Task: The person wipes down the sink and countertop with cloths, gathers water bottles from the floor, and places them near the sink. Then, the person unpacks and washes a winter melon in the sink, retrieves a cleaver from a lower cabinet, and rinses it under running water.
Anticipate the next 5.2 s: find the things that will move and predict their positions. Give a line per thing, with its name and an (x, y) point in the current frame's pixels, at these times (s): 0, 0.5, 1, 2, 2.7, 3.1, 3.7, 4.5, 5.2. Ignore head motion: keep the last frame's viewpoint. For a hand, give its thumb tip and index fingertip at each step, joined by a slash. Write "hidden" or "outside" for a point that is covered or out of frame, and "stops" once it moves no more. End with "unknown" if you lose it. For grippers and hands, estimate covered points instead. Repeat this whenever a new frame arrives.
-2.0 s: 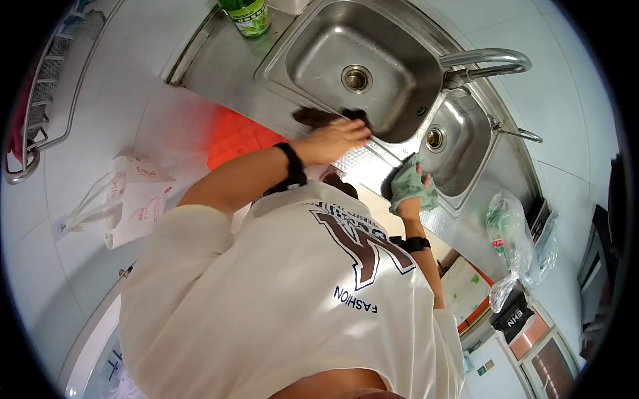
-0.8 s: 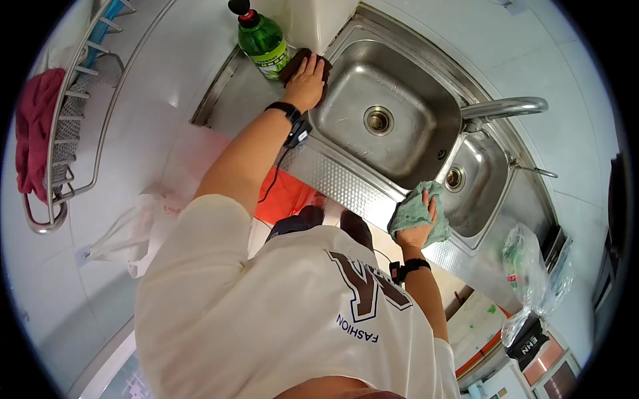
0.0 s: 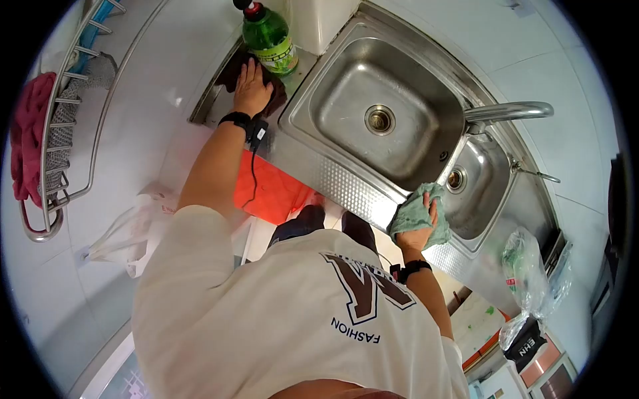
dark brown cloth: (250, 78) (251, 100) (246, 109) (421, 220) (435, 210) (490, 247) (440, 239) (422, 204) (425, 220)
green cloth: (421, 214) (421, 214) (420, 214) (454, 260) (484, 260) stops
left hand: (268, 83)/(258, 63) (266, 108)/(256, 86) (258, 126)/(244, 106) (409, 241)/(429, 229) (436, 217)/(436, 206) (497, 244)/(505, 225) (444, 228)/(437, 212) (442, 194)/(427, 170) (421, 234)/(433, 219)
right hand: (403, 212)/(415, 196) (403, 211)/(415, 195) (400, 211)/(412, 196) (444, 252)/(457, 238) (477, 255)/(486, 245) stops

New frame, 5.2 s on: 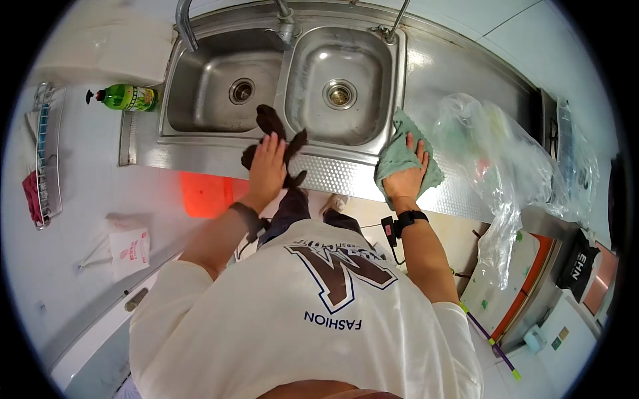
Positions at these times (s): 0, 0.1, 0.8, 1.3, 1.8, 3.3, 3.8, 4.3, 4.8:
dark brown cloth: (275, 148) (285, 152) (221, 157) (220, 159) (147, 142) (203, 155) (234, 153) (312, 146) (308, 138)
green cloth: (407, 158) (407, 158) (403, 163) (317, 161) (278, 150) (282, 148) (351, 174) (408, 140) (419, 64)
left hand: (284, 164)/(283, 142) (297, 181)/(302, 160) (231, 155)/(218, 139) (251, 167)/(245, 144) (156, 136)/(147, 129) (240, 175)/(246, 155) (253, 166)/(256, 145) (332, 161)/(343, 141) (330, 160)/(342, 141)
right hand: (388, 158)/(402, 138) (388, 159)/(401, 139) (386, 159)/(402, 139) (296, 162)/(304, 138) (262, 156)/(269, 134) (261, 153)/(264, 135) (329, 177)/(335, 155) (389, 135)/(399, 116) (398, 60)/(402, 45)

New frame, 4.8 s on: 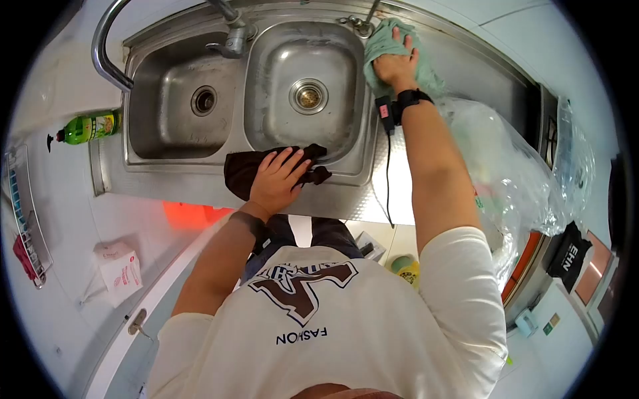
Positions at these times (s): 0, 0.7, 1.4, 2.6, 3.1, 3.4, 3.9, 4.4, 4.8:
dark brown cloth: (268, 170) (266, 181) (194, 182) (302, 213) (443, 224) (443, 224) (443, 224) (425, 225) (400, 208)
green cloth: (399, 58) (385, 148) (368, 201) (483, 213) (488, 214) (496, 212) (499, 206) (499, 212) (493, 206)
clear plastic bag with winter melon: (496, 170) (496, 170) (496, 170) (476, 180) (495, 189) (515, 161) (503, 85) (501, 108) (501, 108)
left hand: (297, 183)/(309, 162) (299, 183)/(307, 162) (194, 194)/(195, 178) (306, 205)/(313, 191) (443, 204)/(457, 189) (486, 177)/(488, 160) (459, 97)/(461, 83) (387, 191)/(398, 169) (373, 179)/(361, 157)
right hand: (374, 54)/(379, 35) (359, 153)/(371, 128) (342, 204)/(357, 183) (476, 206)/(489, 194) (486, 193)/(500, 180) (488, 196)/(503, 182) (488, 194)/(504, 182) (490, 201)/(505, 187) (482, 194)/(499, 182)

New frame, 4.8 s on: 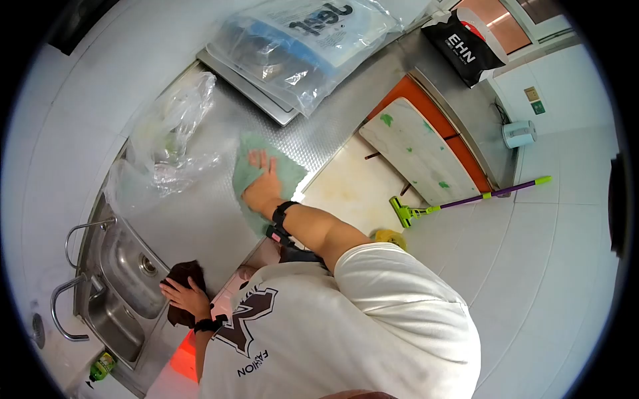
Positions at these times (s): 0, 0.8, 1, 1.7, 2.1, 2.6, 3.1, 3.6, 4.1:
dark brown cloth: (186, 289) (176, 288) (173, 288) (171, 307) (173, 329) (193, 385) outside outside (127, 362)
green cloth: (265, 180) (243, 201) (252, 157) (242, 190) (240, 229) (196, 342) (181, 382) (190, 285) hidden
left hand: (187, 279)/(165, 280) (185, 281)/(168, 275) (188, 280)/(168, 272) (186, 282)/(167, 275) (192, 310)/(179, 304) (199, 363)/(194, 362) (186, 390)/(182, 386) (146, 383)/(142, 377) (137, 349)/(124, 340)
right hand: (247, 189)/(247, 161) (237, 209)/(231, 185) (246, 156)/(243, 129) (235, 200)/(227, 178) (246, 233)/(239, 226) (196, 331)/(192, 326) (190, 381)/(175, 368) (189, 293)/(156, 266) (136, 319)/(127, 320)

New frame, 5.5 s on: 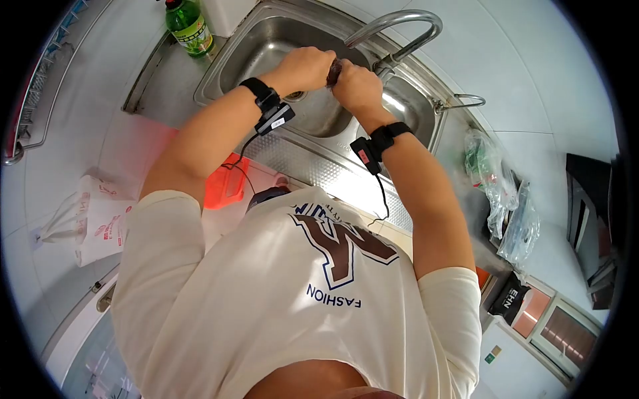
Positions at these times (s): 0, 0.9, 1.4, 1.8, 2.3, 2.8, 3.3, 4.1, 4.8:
dark brown cloth: (334, 72) (332, 93) (327, 72) (327, 78) (343, 103) (335, 69) (319, 77) (298, 84) (361, 132)
left hand: (321, 72)/(324, 63) (326, 83)/(341, 73) (317, 70)/(319, 64) (317, 90)/(325, 78) (328, 80)/(350, 74) (329, 68)/(333, 62) (317, 87)/(317, 73) (296, 73)/(292, 66) (325, 94)/(328, 97)
right hand: (338, 79)/(344, 72) (317, 99)/(318, 101) (323, 79)/(329, 70) (324, 84)/(326, 65) (324, 101)/(330, 102) (323, 74)/(333, 67) (325, 85)/(326, 71) (377, 106)/(364, 106) (396, 144)/(388, 135)

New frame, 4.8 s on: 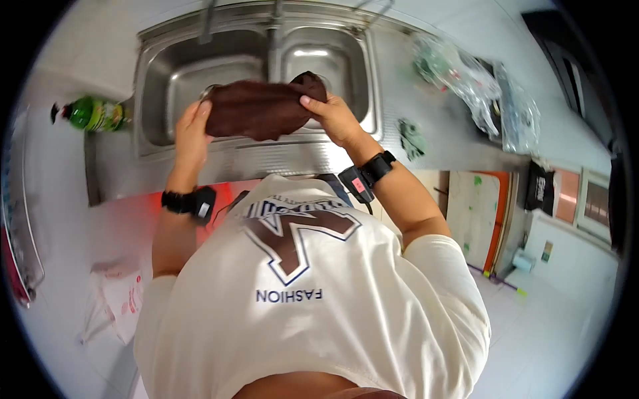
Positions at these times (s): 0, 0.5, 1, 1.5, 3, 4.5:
dark brown cloth: (262, 108) (389, 134) (379, 135) (364, 132) hidden hidden
left hand: (204, 100)/(214, 98) (245, 137)/(247, 136) (298, 176)/(295, 174) (268, 265)/(268, 261) (287, 362)/(287, 357) (270, 340)/(272, 342)
right hand: (303, 97)/(295, 92) (411, 140)/(431, 129) (395, 138)/(396, 118) (384, 144)/(375, 113) (219, 349)/(217, 344) (263, 337)/(262, 339)

